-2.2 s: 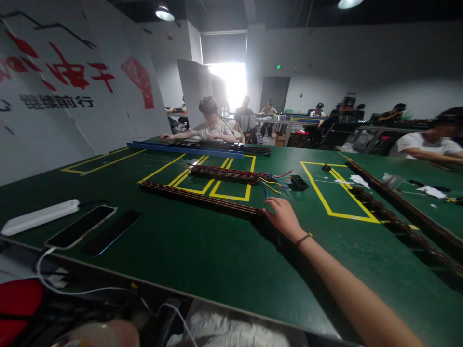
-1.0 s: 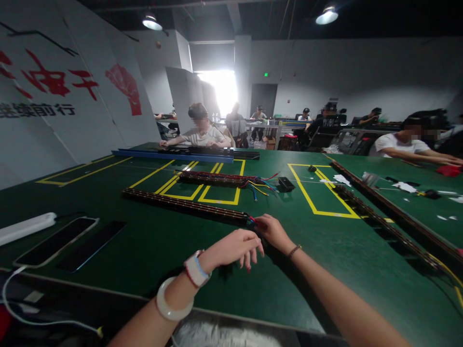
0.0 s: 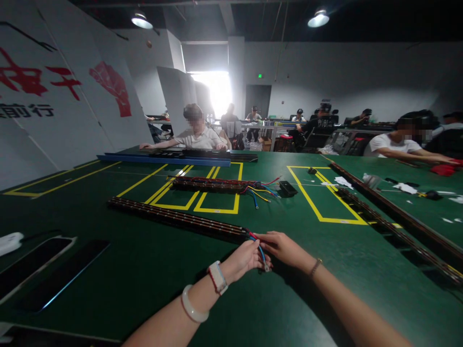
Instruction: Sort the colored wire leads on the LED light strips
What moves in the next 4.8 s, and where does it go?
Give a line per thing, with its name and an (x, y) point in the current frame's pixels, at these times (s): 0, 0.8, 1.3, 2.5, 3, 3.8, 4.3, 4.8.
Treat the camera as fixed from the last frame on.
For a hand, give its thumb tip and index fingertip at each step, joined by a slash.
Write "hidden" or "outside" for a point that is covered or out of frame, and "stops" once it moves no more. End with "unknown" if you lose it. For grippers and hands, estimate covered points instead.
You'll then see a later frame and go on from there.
left hand: (261, 239)/(265, 246) (264, 243)/(263, 253) (261, 248)/(259, 257) unknown
right hand: (261, 246)/(252, 238) (260, 229)/(253, 223) (260, 232)/(256, 226) (243, 272)/(234, 265) (232, 300)/(222, 284) (264, 238)/(259, 232) (263, 243)/(261, 230) (258, 244)/(257, 239)

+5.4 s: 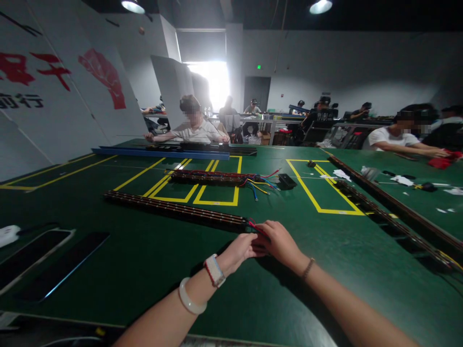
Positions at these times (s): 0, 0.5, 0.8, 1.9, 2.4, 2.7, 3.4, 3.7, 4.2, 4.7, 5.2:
left hand: (259, 236)/(265, 240) (259, 233)/(265, 243) (257, 234)/(263, 243) (257, 233)/(252, 249) (256, 228)/(260, 243) (256, 227)/(261, 235) (256, 227)/(260, 236) (257, 229)/(263, 240) (258, 228)/(262, 243) (260, 234)/(257, 249) (258, 231)/(252, 247)
right hand: (259, 235)/(254, 230) (263, 221)/(257, 222) (251, 215)/(250, 217) (254, 232)/(251, 221) (256, 229)/(259, 226) (258, 226)/(258, 228) (257, 232)/(250, 227) (261, 231)/(252, 224) (256, 221)/(249, 218) (255, 224)/(249, 219) (255, 226)/(251, 221)

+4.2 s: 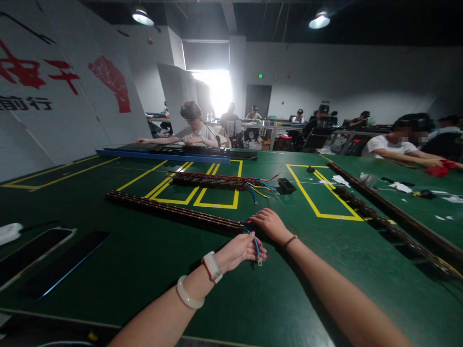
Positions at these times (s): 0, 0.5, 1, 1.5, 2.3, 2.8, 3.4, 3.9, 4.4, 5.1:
left hand: (258, 231)/(262, 246) (259, 237)/(257, 252) (258, 234)/(251, 250) (262, 235)/(256, 260) (253, 232)/(264, 244) (253, 230)/(261, 240) (257, 229)/(258, 243) (261, 233)/(263, 248) (266, 242)/(267, 251) (260, 245)/(254, 252)
right hand: (256, 224)/(249, 221) (255, 227)/(249, 223) (254, 229)/(251, 224) (253, 243)/(254, 233) (254, 236)/(254, 236) (257, 247)/(251, 230) (259, 250)/(254, 243) (264, 226)/(260, 226) (256, 225)/(255, 225) (258, 224)/(254, 221)

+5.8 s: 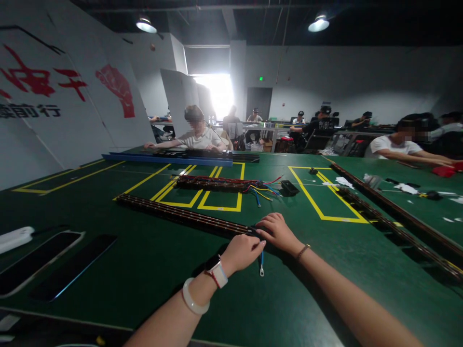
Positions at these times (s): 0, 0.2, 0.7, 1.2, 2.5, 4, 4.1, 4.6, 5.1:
dark blue smartphone: (77, 266) (77, 266) (77, 266) (77, 266) (61, 275) (78, 265) stops
left hand: (266, 243)/(259, 254) (265, 239)/(262, 257) (267, 240)/(268, 259) (265, 238)/(269, 245) (131, 249)/(111, 239) (268, 242)/(271, 250) (270, 244)/(273, 253) (271, 245)/(270, 261) (269, 250)/(269, 261)
right hand: (258, 232)/(257, 228) (260, 241)/(260, 231) (264, 242)/(264, 240) (264, 242)/(261, 241) (266, 243)/(260, 238) (268, 241)/(263, 240) (268, 240)/(262, 240) (261, 225)/(256, 225) (272, 233)/(264, 227)

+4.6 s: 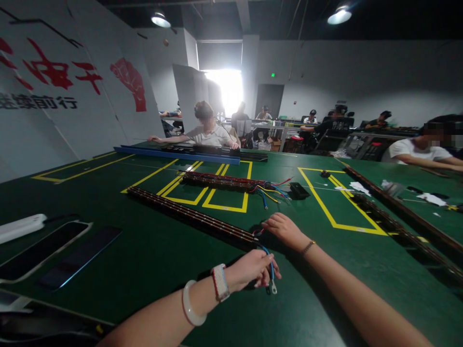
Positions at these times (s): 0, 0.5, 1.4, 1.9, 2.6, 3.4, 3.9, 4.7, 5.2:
long dark LED strip with red and blue leads: (192, 215) (196, 215) (192, 217) (191, 214) (233, 197) stops
dark LED strip with yellow leads: (405, 236) (405, 236) (405, 236) (405, 236) (405, 236) (417, 244) (413, 243) (324, 214) (236, 229)
left hand: (278, 253)/(276, 269) (276, 258)/(275, 269) (272, 264)/(263, 267) (263, 245)/(259, 255) (266, 245)/(259, 257) (266, 250)/(259, 261) (268, 253)/(260, 263) (270, 255)/(261, 264) (265, 248)/(262, 258)
right hand: (268, 229)/(262, 228) (279, 239)/(270, 231) (271, 237)/(267, 230) (260, 236)/(256, 229) (292, 202)/(298, 197) (391, 234)/(403, 226) (401, 247)/(421, 252) (323, 216)/(329, 207) (247, 230)/(245, 220)

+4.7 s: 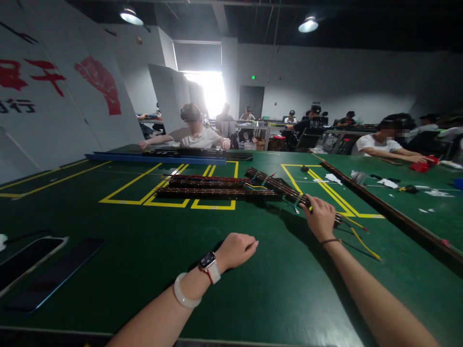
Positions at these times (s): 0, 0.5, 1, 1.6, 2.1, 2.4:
dark LED strip with yellow leads: (289, 194) (222, 219) (197, 217) (200, 218) (198, 222) (196, 223)
left hand: (258, 245)/(251, 254) (253, 238)/(251, 248) (243, 231)/(248, 235) (253, 231)/(258, 241) (258, 239)/(263, 242) (259, 241)/(260, 242)
right hand: (303, 205)/(307, 196) (236, 226)/(234, 216) (225, 218)/(218, 207) (255, 224)/(253, 222) (254, 231)/(251, 231) (255, 233)/(248, 234)

